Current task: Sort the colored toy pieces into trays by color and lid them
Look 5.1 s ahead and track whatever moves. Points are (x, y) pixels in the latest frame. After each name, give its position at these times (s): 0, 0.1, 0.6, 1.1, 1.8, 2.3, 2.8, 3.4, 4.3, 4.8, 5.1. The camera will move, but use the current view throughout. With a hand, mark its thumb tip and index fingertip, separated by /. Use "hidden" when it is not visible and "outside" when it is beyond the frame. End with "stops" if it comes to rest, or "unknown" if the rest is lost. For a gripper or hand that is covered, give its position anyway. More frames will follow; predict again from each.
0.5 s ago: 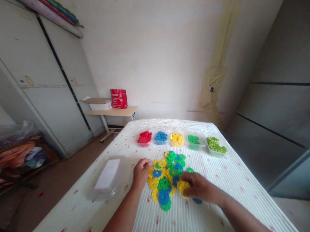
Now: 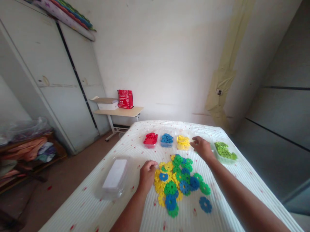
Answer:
green flower-shaped toy piece: (178, 159) (178, 159) (178, 159) (179, 161) (178, 158) (181, 164) (199, 146) (202, 144) hidden hidden hidden
left hand: (154, 166)/(157, 164) (154, 166)/(158, 165) (158, 165)/(162, 162) (175, 165)/(183, 157) (176, 157)/(180, 156) (178, 163)/(179, 159) (165, 164)/(167, 161) (152, 167)/(155, 163) (169, 176)/(175, 170) (167, 168)/(171, 168) (176, 200)/(172, 168)
right hand: (192, 142)/(191, 139) (194, 149)/(192, 149) (201, 164)/(199, 166) (201, 164)/(200, 167) (200, 164)/(199, 166) (190, 166)/(188, 163) (202, 149)/(202, 149) (203, 160)/(201, 162) (201, 164)/(198, 164) stops

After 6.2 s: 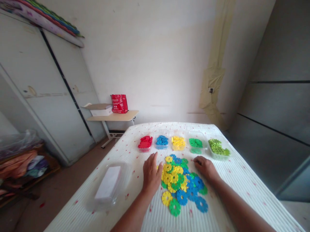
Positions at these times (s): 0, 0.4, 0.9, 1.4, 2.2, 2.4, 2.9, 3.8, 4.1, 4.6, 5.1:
yellow flower-shaped toy pieces: (160, 169) (160, 169) (160, 169) (160, 169) (158, 171) (157, 172) (157, 176) (161, 183) (161, 183) (161, 180) (163, 180)
left hand: (160, 163)/(158, 153) (153, 163)/(153, 156) (151, 163)/(151, 157) (152, 165)/(153, 159) (156, 174)/(158, 167) (155, 174)/(157, 169) (154, 179)/(159, 173) (157, 186)/(164, 176) (157, 187)/(161, 182) (158, 180)/(161, 177) (159, 183)/(161, 178)
right hand: (197, 163)/(193, 163) (181, 158)/(183, 159) (179, 161)/(180, 159) (179, 161)/(180, 160) (185, 162)/(184, 161) stops

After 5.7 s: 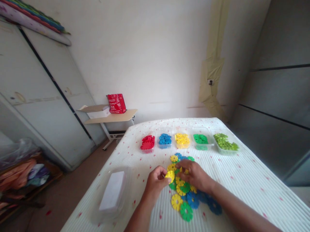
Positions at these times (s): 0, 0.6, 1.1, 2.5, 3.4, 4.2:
yellow flower-shaped toy pieces: (170, 176) (181, 145) (181, 140) hidden hidden hidden
left hand: (169, 179)/(166, 176) (165, 174)/(164, 171) (162, 175)/(163, 171) (168, 178)/(172, 179) (166, 177)/(170, 176) (164, 175)/(168, 174)
right hand: (181, 173)/(176, 170) (180, 149)/(181, 149) (198, 158)/(197, 159) (197, 170)/(194, 170) (193, 187)/(187, 184) (188, 179)/(185, 184)

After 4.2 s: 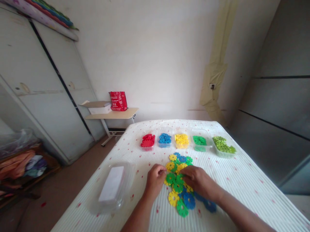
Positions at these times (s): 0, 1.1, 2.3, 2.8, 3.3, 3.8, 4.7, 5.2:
green flower-shaped toy pieces: (178, 182) (174, 178) (168, 179) (172, 177) (180, 167) (202, 138) (202, 138) hidden
yellow flower-shaped toy pieces: (170, 166) (170, 166) (170, 166) (170, 166) (170, 166) (170, 166) (170, 167) (161, 165)
left hand: (163, 173)/(167, 172) (163, 172)/(166, 172) (153, 165)/(154, 163) (153, 165)/(154, 163) (153, 165)/(154, 163) (154, 165)/(154, 163) (168, 173)/(173, 164) (161, 167)/(164, 162)
right hand: (185, 177)/(183, 182) (186, 190)/(179, 187) (170, 182)/(167, 176) (177, 178)/(172, 172) (187, 168)/(183, 167) (205, 137)/(204, 135) (208, 165)/(205, 167) (208, 165)/(206, 168)

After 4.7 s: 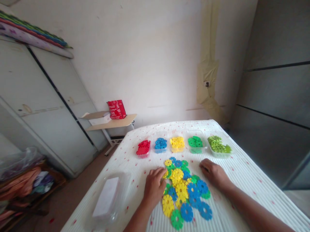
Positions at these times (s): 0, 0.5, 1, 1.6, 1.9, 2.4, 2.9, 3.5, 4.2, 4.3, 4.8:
yellow flower-shaped toy pieces: (165, 173) (156, 172) (168, 163) (168, 163) (168, 165) (166, 165) (159, 163) (158, 189) (158, 191) (157, 191) (172, 142)
left hand: (163, 180)/(168, 170) (155, 175)/(159, 169) (166, 162)/(169, 158) (164, 165)/(169, 159) (165, 165)/(169, 163) (164, 165)/(164, 163) (159, 165)/(157, 163) (157, 194)/(161, 187) (155, 195)/(154, 190) (157, 193)/(154, 189) (175, 143)/(170, 142)

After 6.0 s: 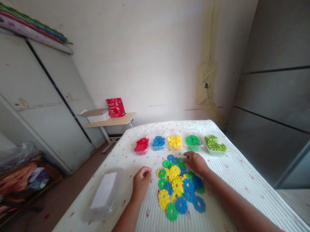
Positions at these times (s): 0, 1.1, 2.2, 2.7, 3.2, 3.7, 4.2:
green flower-shaped toy pieces: (182, 161) (183, 165) (186, 160) (180, 162) (177, 163) (188, 163) (186, 163)
right hand: (186, 158)/(184, 155) (188, 168)/(181, 164) (189, 165)/(183, 160) (183, 165)/(178, 160) (182, 168)/(174, 164) (193, 166)/(186, 164) (190, 167)/(184, 161)

